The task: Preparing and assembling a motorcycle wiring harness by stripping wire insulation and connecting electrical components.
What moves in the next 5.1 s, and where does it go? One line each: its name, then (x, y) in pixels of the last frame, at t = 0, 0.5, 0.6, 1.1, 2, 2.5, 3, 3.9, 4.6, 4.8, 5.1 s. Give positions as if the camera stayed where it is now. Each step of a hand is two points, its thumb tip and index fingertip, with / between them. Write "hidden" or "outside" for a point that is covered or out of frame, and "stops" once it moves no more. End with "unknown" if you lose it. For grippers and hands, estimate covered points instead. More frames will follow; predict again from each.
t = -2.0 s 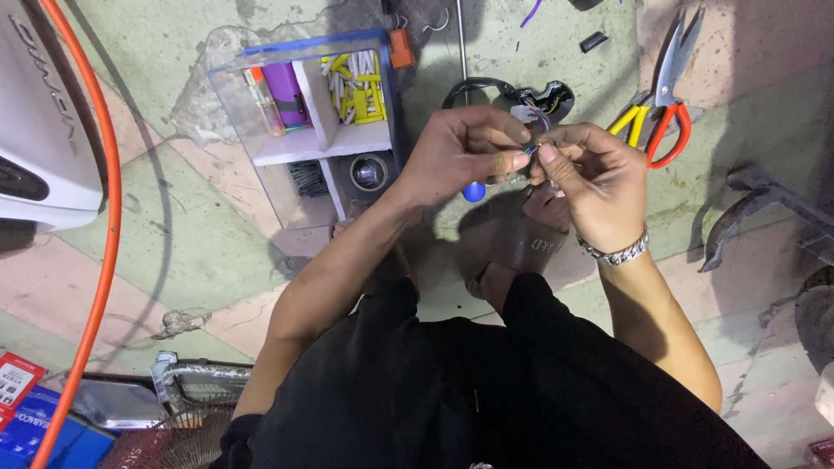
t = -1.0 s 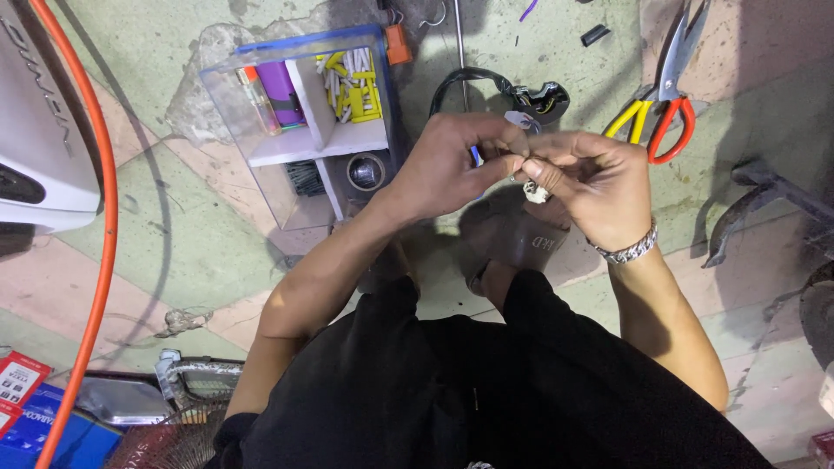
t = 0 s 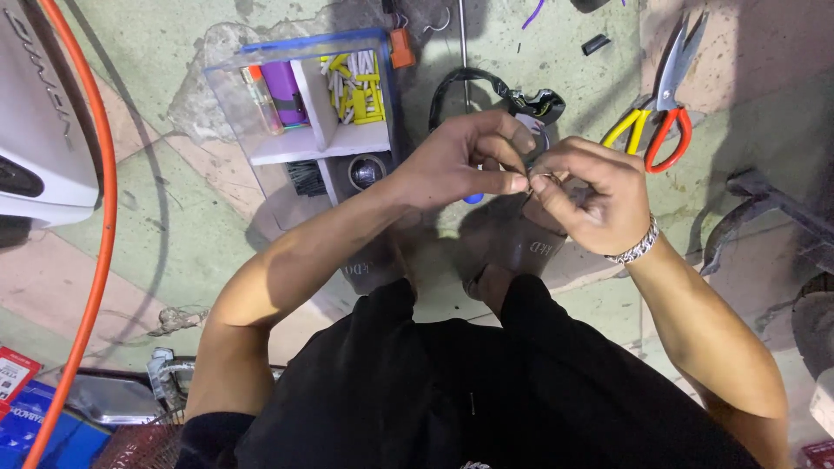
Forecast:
left hand: (521, 183)/(530, 143) (518, 185)/(535, 167) (520, 177)/(531, 162) (509, 163)/(505, 127) (520, 165)/(518, 142) (507, 161)/(507, 123) (516, 161)/(513, 111) (513, 164)/(496, 165) (510, 165)/(520, 147) (507, 162)/(512, 156) (519, 168)/(522, 141)
right hand: (533, 176)/(532, 175) (538, 164)/(540, 173) (536, 156)/(537, 165) (520, 160)/(517, 160) (519, 171)/(535, 150) (509, 168)/(519, 146) (520, 154)/(525, 146) (525, 157)/(525, 153) (528, 157)/(528, 151) stops

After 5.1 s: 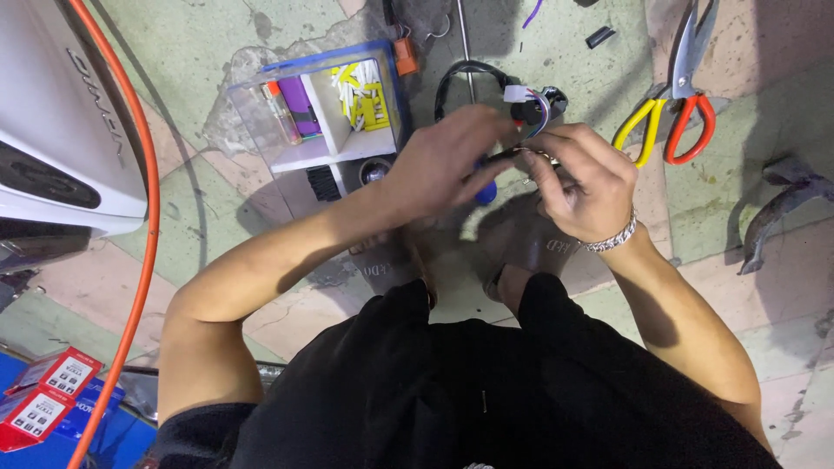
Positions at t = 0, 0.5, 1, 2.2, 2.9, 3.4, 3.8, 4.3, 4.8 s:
black wiring harness with switch and white connectors: (516, 95) (520, 95) (508, 97) (511, 116) (515, 113) (511, 120) (508, 124) (495, 123) (508, 121)
left hand: (516, 161)/(517, 135) (521, 147)/(519, 136) (528, 144)/(528, 131) (524, 159)/(531, 148) (526, 172)/(533, 161) (528, 171)/(529, 158) (526, 178)/(527, 163) (374, 174)/(376, 177) (329, 174)/(326, 165)
right hand: (529, 147)/(528, 144) (532, 152)/(535, 148) (535, 149)/(540, 148) (532, 166)/(541, 153) (541, 166)/(553, 161) (552, 157)/(555, 156) (541, 171)/(540, 168) (542, 166)/(543, 157) (567, 159)/(569, 150)

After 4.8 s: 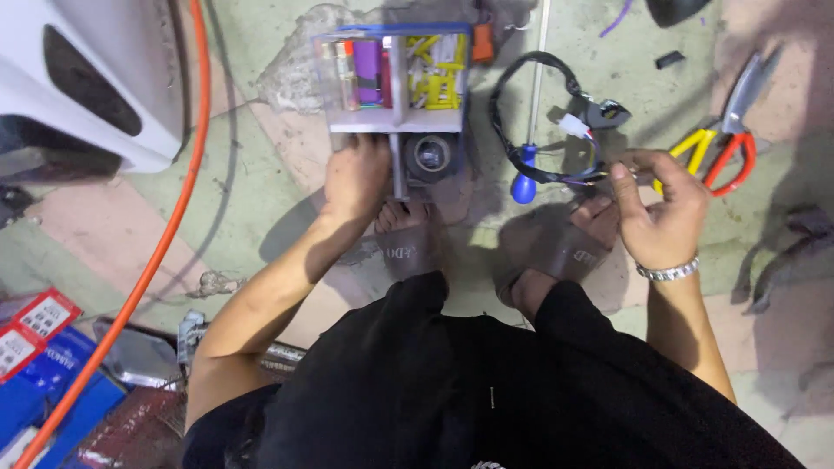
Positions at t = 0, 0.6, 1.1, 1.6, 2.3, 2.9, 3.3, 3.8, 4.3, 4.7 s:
black wiring harness with switch and white connectors: (568, 125) (576, 125) (573, 130) (548, 116) (556, 108) (556, 111) (565, 118) (561, 116) stops
left hand: (371, 150)/(370, 142) (362, 150)/(366, 155) (388, 186)/(401, 170) (537, 165)/(537, 157) (545, 151)/(539, 139) (520, 159)/(528, 146) (496, 164)/(484, 159) (496, 159)/(498, 153) (497, 129)/(494, 99) (491, 124)/(491, 103)
right hand: (619, 170)/(623, 161) (586, 194)/(601, 158) (578, 177)/(592, 153) (564, 142)/(566, 122) (539, 152)/(544, 151) (532, 158)/(535, 159) (515, 158)/(519, 160) (513, 156)/(515, 156) (519, 147)/(526, 150) (519, 146)/(528, 148)

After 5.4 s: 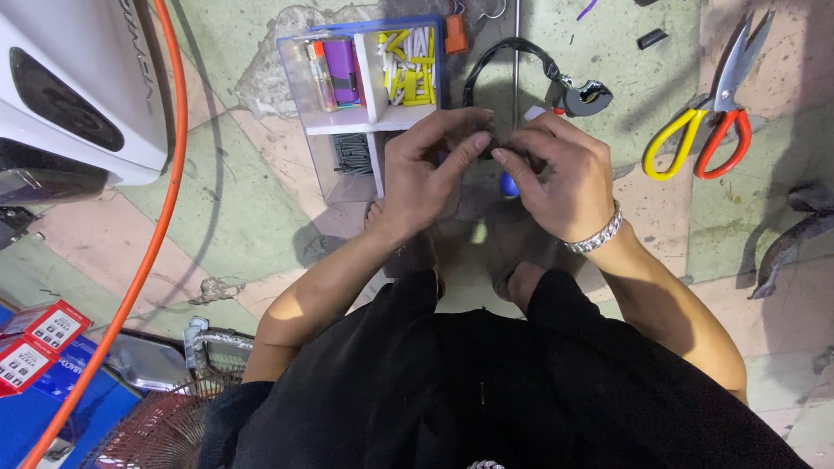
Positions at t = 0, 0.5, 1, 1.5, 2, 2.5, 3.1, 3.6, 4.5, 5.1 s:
black wiring harness with switch and white connectors: (532, 112) (528, 106) (527, 105) (533, 98) (536, 91) (532, 89) (522, 107) stops
left hand: (490, 140)/(483, 112) (495, 155)/(493, 123) (499, 163)/(499, 139) (473, 178)/(494, 155) (498, 176)/(505, 146) (509, 169)/(510, 145) (500, 166)/(512, 130) (501, 166)/(510, 132) (504, 153)/(504, 133) (513, 154)/(514, 131)
right hand: (500, 144)/(504, 145) (518, 138)/(501, 126) (520, 138)/(499, 121) (516, 145)/(495, 113) (517, 139)/(498, 104) (524, 134)/(505, 109) (525, 142)/(529, 128) (518, 144)/(530, 130) (503, 146)/(516, 138) (535, 132)/(534, 119)

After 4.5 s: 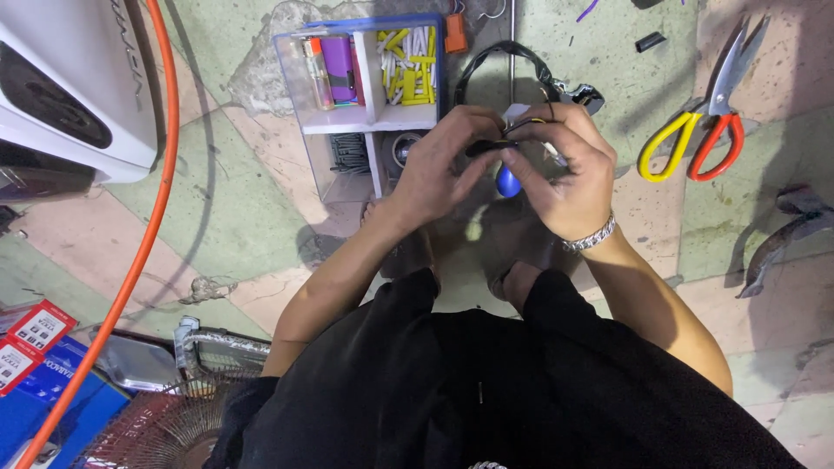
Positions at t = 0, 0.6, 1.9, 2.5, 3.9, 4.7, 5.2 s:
left hand: (502, 153)/(502, 133) (511, 155)/(512, 132) (500, 143)/(485, 108) (502, 143)/(498, 131) (509, 158)/(500, 150) (511, 174)/(507, 123) (523, 156)/(529, 137)
right hand: (501, 147)/(514, 139) (534, 134)/(533, 120) (522, 134)/(521, 131) (505, 144)/(512, 136) (516, 151)/(519, 146) (528, 155)/(521, 148) (525, 150)/(522, 142)

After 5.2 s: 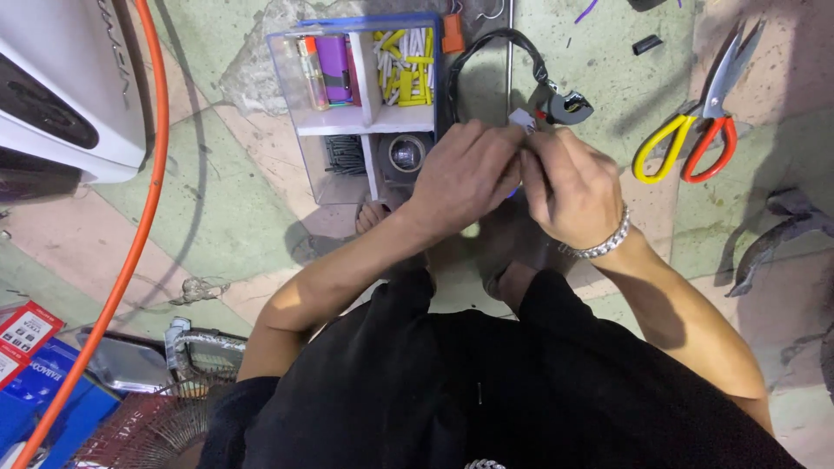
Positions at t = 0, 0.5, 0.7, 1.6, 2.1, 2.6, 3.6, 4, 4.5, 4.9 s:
left hand: (523, 156)/(529, 138) (509, 161)/(494, 115) (513, 169)/(494, 121) (496, 150)/(483, 134) (488, 149)/(507, 136) (493, 160)/(499, 144) (484, 155)/(485, 149) (476, 152)/(493, 134) (494, 155)/(490, 131) (496, 152)/(492, 152)
right hand: (525, 151)/(522, 143) (526, 151)/(519, 145) (521, 156)/(525, 143) (498, 147)/(506, 139) (504, 144)/(511, 140) (505, 150)/(512, 147) (501, 148)/(504, 145) (507, 144)/(509, 144) stops

